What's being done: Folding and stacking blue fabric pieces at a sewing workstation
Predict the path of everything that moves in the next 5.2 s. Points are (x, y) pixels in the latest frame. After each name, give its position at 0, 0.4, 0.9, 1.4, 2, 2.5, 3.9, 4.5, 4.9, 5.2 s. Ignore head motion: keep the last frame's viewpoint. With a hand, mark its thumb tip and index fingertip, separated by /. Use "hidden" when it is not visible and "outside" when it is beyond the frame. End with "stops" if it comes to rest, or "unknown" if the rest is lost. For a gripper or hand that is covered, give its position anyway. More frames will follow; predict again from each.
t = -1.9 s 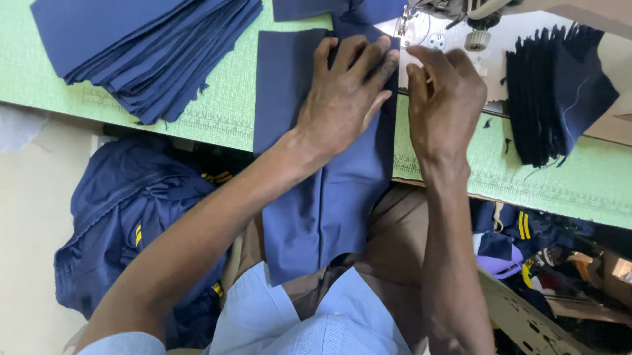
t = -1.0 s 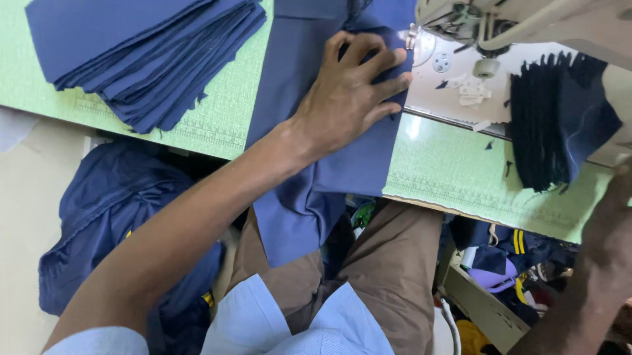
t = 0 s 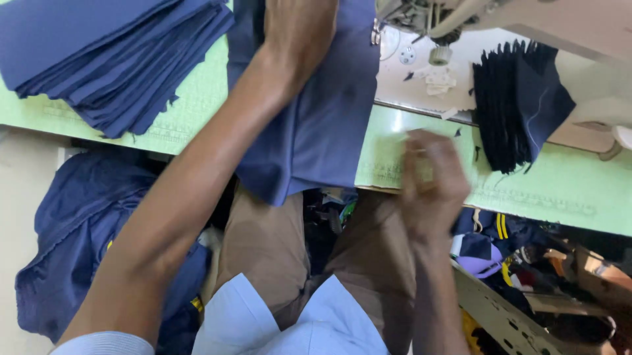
long navy fabric panel: (311, 89) (291, 83) (290, 80) (290, 80) (292, 72) (293, 69) hidden (300, 74) (297, 74) (292, 85)
small pointed navy fabric piece: (543, 99) (543, 99) (543, 99) (543, 99) (543, 99) (543, 99) (543, 99) (392, 170) (354, 128) (356, 120)
small white label: (449, 113) (443, 118) (390, 127) (382, 132) (364, 87) (363, 87) hidden hidden hidden hidden
left hand: (362, 28)/(372, 8) (367, 119)/(373, 98) (396, 130)/(398, 125) (381, 124)/(382, 123) (350, 104)/(353, 93) (343, 98)/(366, 81) unknown
right hand: (408, 145)/(406, 130) (461, 119)/(455, 119) (403, 137)/(403, 137) (389, 134)/(391, 123) (378, 81)/(376, 88) (378, 113)/(374, 118) (530, 136)/(541, 136) (411, 181)/(430, 173) (354, 144)/(357, 155) (369, 135)/(370, 148)

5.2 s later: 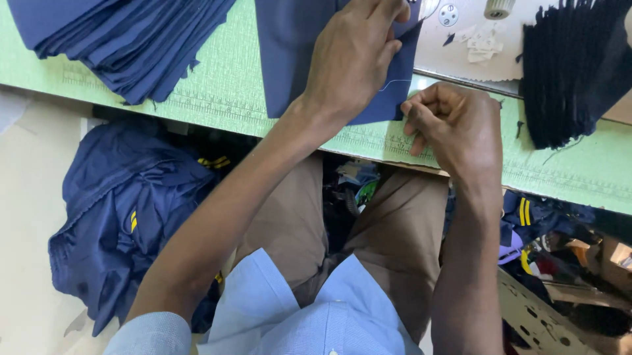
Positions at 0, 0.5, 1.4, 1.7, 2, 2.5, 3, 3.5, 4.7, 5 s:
long navy fabric panel: (321, 44) (326, 21) (319, 1) outside outside outside outside stops
long navy fabric panel: hidden hidden hidden hidden hidden hidden outside (235, 64) (346, 113) (346, 113)
small pointed navy fabric piece: (390, 84) (396, 74) (389, 30) outside outside outside outside stops
small pointed navy fabric piece: hidden hidden hidden hidden hidden hidden hidden hidden (583, 71) (582, 84)
left hand: (397, 47)/(400, 25) (387, 68)/(401, 49) (399, 57)/(414, 10) (385, 36)/(399, 27) outside (386, 15)/(396, 6) outside (293, 108)/(322, 74) (481, 125)/(485, 110) (567, 97)/(542, 101)
right hand: (403, 103)/(404, 117) (414, 100)/(421, 98) (458, 37)/(447, 3) outside unknown

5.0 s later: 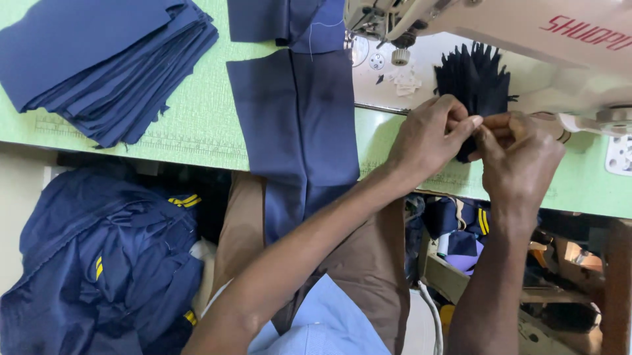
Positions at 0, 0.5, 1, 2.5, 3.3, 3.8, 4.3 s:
long navy fabric panel: (301, 138) (301, 138) (301, 138) (286, 133) (292, 113) (304, 97) (295, 81)
small pointed navy fabric piece: (489, 108) (569, 114) (359, 122) (329, 70) (331, 34) (336, 19) (328, 13)
left hand: (477, 119)/(461, 123) (472, 117)/(457, 126) (353, 123)/(356, 104) (341, 92)/(347, 60) (340, 68)/(344, 65) (345, 44)/(351, 15) (346, 110)/(350, 79)
right hand: (474, 119)/(479, 121) (574, 126)/(578, 124) (368, 138)/(376, 127) (409, 70)/(411, 54) (333, 180)/(335, 152) (405, 111)/(398, 108) (439, 81)/(437, 87)

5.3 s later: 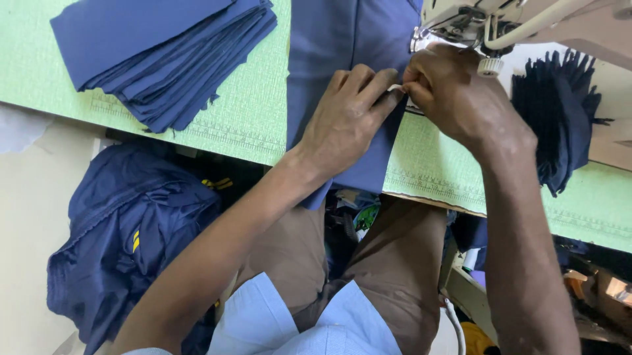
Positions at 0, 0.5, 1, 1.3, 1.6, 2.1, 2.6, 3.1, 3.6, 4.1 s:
long navy fabric panel: (346, 89) (354, 84) (356, 72) (357, 64) (357, 64) (350, 65) (355, 65) (359, 50) (369, 22) (364, 10)
small pointed navy fabric piece: hidden hidden (580, 125) (577, 121) (414, 162) (390, 110) (390, 115) (396, 89) (404, 48) (396, 28)
small white label: (396, 88) (410, 61) (414, 8) (414, 8) (414, 8) hidden hidden hidden hidden hidden
left hand: (382, 100)/(399, 87) (396, 80)/(409, 63) unknown
right hand: (409, 85)/(418, 84) (430, 92)/(420, 68) (584, 133)/(603, 138) (584, 137)/(579, 147) (426, 168)/(438, 166) (393, 135)/(400, 146) (425, 93)/(424, 74) (427, 71)/(429, 49) unknown

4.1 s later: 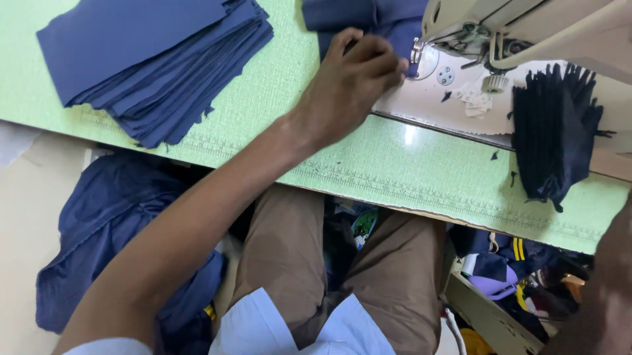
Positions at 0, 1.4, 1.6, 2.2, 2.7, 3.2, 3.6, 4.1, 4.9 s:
long navy fabric panel: (365, 25) (373, 36) stops
long navy fabric panel: hidden (155, 22) (192, 82) (329, 185) (340, 181) (339, 161) (339, 161) (339, 161) (333, 176)
small pointed navy fabric piece: hidden hidden hidden hidden (584, 139) (554, 150) outside (415, 158) (398, 108)
left hand: (394, 77)/(405, 71) (207, 20)/(203, 35) (311, 147)/(314, 147) (362, 75)/(360, 66) (393, 143)/(405, 117) (560, 153)/(542, 154) (544, 161)/(519, 170) (405, 160)/(413, 139) (413, 88)/(413, 76)
right hand: (627, 183)/(603, 214) (417, 183)/(419, 167) (349, 178)/(347, 123) (353, 295)/(357, 294) (567, 147)/(575, 152) (563, 154)/(559, 159) outside (415, 167)/(424, 159) (401, 150)/(397, 150)

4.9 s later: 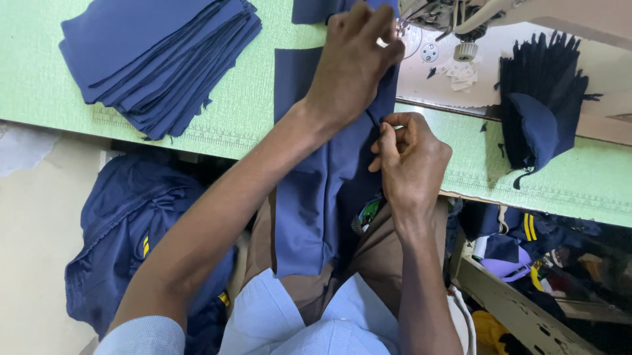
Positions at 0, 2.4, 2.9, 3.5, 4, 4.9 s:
long navy fabric panel: (326, 158) hidden (333, 73) (332, 71) (334, 75) (331, 78)
small white label: hidden hidden (494, 62) (419, 101) (388, 67) (398, 63)
right hand: (387, 124)/(382, 125) (489, 90)/(482, 83) (508, 58)/(503, 67) (421, 107)/(430, 91) (390, 66)/(394, 75) (414, 74)/(415, 68)

